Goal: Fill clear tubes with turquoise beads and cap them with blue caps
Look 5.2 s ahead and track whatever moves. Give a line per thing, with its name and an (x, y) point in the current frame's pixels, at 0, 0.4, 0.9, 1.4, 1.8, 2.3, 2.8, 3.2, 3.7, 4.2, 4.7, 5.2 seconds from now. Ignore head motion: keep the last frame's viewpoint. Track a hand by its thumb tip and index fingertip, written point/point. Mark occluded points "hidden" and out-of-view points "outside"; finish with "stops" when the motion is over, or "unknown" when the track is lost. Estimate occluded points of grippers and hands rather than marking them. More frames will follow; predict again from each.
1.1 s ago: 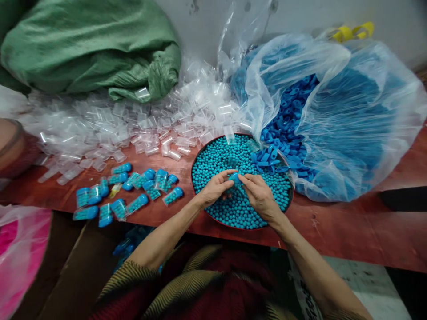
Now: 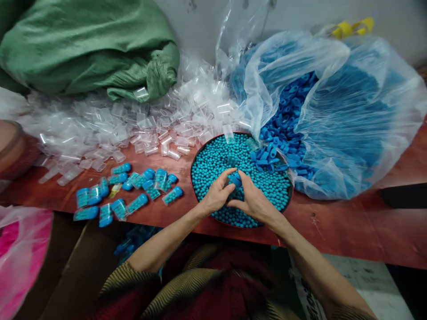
clear bead tube with blue cap: (234, 181) (236, 188) (235, 187) (169, 175) (167, 180) stops
clear bead tube with blue cap: hidden hidden hidden hidden (227, 157) (235, 162) (226, 165) (227, 173) (230, 177) (230, 176) (225, 177) (231, 180)
blue plastic cap: hidden hidden hidden hidden hidden hidden hidden (244, 170) (236, 176) (238, 175) hidden hidden
blue plastic cap: hidden hidden hidden hidden hidden hidden hidden hidden hidden hidden (241, 164) (235, 179)
left hand: (238, 185)/(238, 172) (238, 187)/(240, 179) (236, 184)/(239, 174) (175, 174)/(175, 167) (225, 162)/(225, 153) (238, 165)/(237, 160) (230, 165)/(231, 161) (233, 173)/(232, 171) (234, 182)/(237, 171) (228, 179)/(229, 170) (228, 177)/(228, 171) (233, 185)/(236, 172)
right hand: (228, 197)/(235, 171) (226, 196)/(235, 176) (229, 202)/(238, 167) (239, 190)/(234, 178) (240, 162)/(237, 153) (249, 159)/(247, 158) (251, 160)/(250, 158) (244, 176)/(244, 171) (237, 175)/(237, 178) (249, 180)/(243, 172) (241, 168)/(237, 166) (236, 177)/(240, 181)

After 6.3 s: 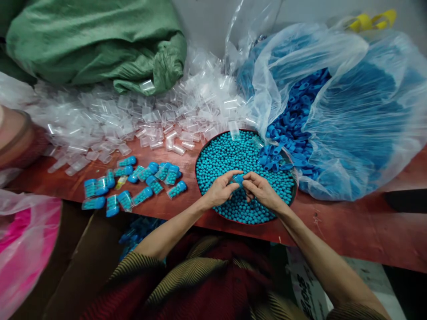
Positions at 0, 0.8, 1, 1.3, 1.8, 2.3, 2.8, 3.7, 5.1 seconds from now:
clear bead tube with blue cap: (236, 180) (236, 186) (235, 187) (234, 187) (235, 187) (235, 187) (236, 183) (236, 188) (160, 181)
left hand: (239, 186)/(244, 174) (241, 188)/(242, 178) (241, 189)/(241, 181) (240, 188)/(241, 177) (241, 195)/(242, 176) (241, 193)/(240, 182) (240, 189)/(240, 172) (242, 186)/(241, 179) (188, 170)/(190, 162)
right hand: (241, 182)/(243, 183) (243, 183)/(246, 186) (242, 187)/(244, 187) (242, 182)/(245, 187) (243, 182)/(242, 186) (240, 192)/(240, 189) (233, 194)/(237, 174) (228, 200)/(236, 174) (228, 187)/(224, 180)

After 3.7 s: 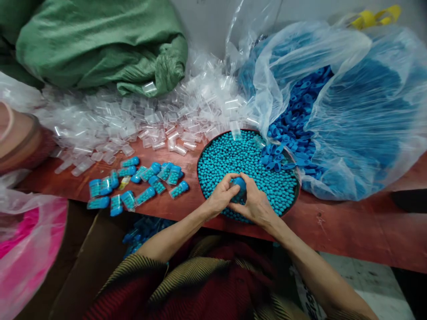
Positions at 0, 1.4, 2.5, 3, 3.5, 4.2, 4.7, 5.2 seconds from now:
clear bead tube with blue cap: (238, 188) (162, 180) stops
clear plastic tube: hidden hidden hidden (244, 169) (244, 169) (243, 168) (243, 168) (236, 185)
left hand: (243, 185)/(242, 178) (190, 170)/(191, 162) (227, 163)/(231, 151) (213, 133)/(208, 125) (220, 135)/(224, 129) (217, 176)/(224, 167) (220, 169)/(224, 163) (234, 194)/(233, 181)
right hand: (229, 199)/(238, 173) (229, 186)/(226, 179) (239, 159)/(239, 155) (241, 151)/(240, 145) (247, 126)/(245, 124) (234, 161)/(232, 158) (244, 170)/(239, 165) (237, 188)/(234, 188)

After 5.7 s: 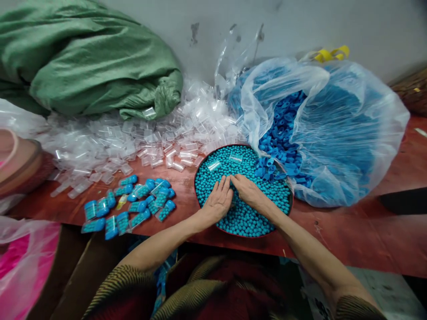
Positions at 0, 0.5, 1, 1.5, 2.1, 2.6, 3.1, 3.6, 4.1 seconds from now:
clear plastic tube: (214, 166) (212, 166) (220, 170) (231, 187) (234, 191) (236, 192) (220, 171) (223, 174) hidden
clear plastic tube: (236, 160) (236, 160) (236, 160) (235, 155) (233, 182) hidden hidden hidden hidden
left hand: (231, 201)/(231, 193) (231, 205)/(230, 187) (228, 203)/(230, 189) (230, 201)/(232, 180) (229, 202)/(234, 181) (229, 199)/(230, 176) (210, 183)/(214, 170) (213, 186)/(217, 171) unknown
right hand: (235, 185)/(228, 181) (221, 172)/(219, 167) (229, 175)/(222, 171) (236, 162)/(231, 154) (230, 174)/(227, 182) (232, 170)/(228, 176) (223, 153)/(222, 158) (236, 153)/(232, 162) (236, 158)/(229, 164)

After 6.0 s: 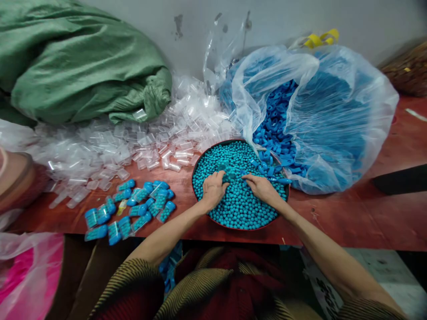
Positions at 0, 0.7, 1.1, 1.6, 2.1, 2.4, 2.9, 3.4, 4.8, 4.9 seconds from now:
clear bead tube with blue cap: (225, 179) (222, 180) (225, 180) (228, 182) (229, 187) (230, 188) (232, 188) (217, 193) (175, 197) (175, 197)
blue plastic cap: hidden (245, 176) (229, 178) (230, 180) (231, 184) (234, 188) (232, 183) (217, 188) (180, 194) (180, 194)
left hand: (228, 184)/(225, 176) (225, 182)/(225, 179) (228, 185)/(228, 179) (234, 186)/(232, 172) (232, 188)/(231, 181) (233, 191)/(231, 180) (234, 190)/(232, 178) (219, 191)/(220, 185) (228, 177)/(228, 176) (228, 175)/(229, 176)
right hand: (248, 180)/(241, 177) (244, 180)/(243, 177) (233, 179)/(227, 177) (237, 180)/(233, 183) (237, 189)/(232, 189) (238, 183)/(235, 172) (223, 202)/(230, 175) (215, 209)/(219, 183) (246, 185)/(243, 181) (246, 183)/(243, 175)

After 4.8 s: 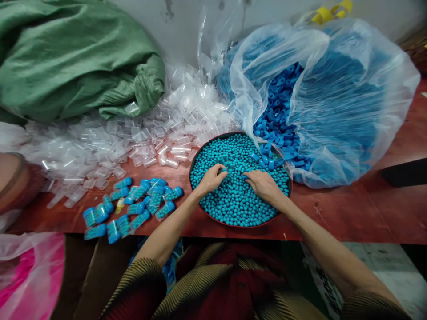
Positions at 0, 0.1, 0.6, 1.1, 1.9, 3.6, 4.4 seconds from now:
clear bead tube with blue cap: (223, 171) (224, 170) (224, 174) (225, 180) (230, 179) (228, 176) (230, 184)
blue plastic cap: hidden hidden hidden (252, 173) (236, 177) (230, 174) (232, 180)
left hand: (226, 172)/(227, 171) (227, 171)/(228, 171) (230, 175)/(229, 172) (231, 180)/(230, 178) (236, 183)/(235, 171) (237, 180)/(229, 170) (236, 186)/(231, 175)
right hand: (246, 180)/(243, 176) (246, 178)/(243, 170) (258, 177)/(247, 171) (257, 181)/(250, 181) (240, 181)/(235, 175) (219, 194)/(227, 173) (221, 202)/(229, 171)

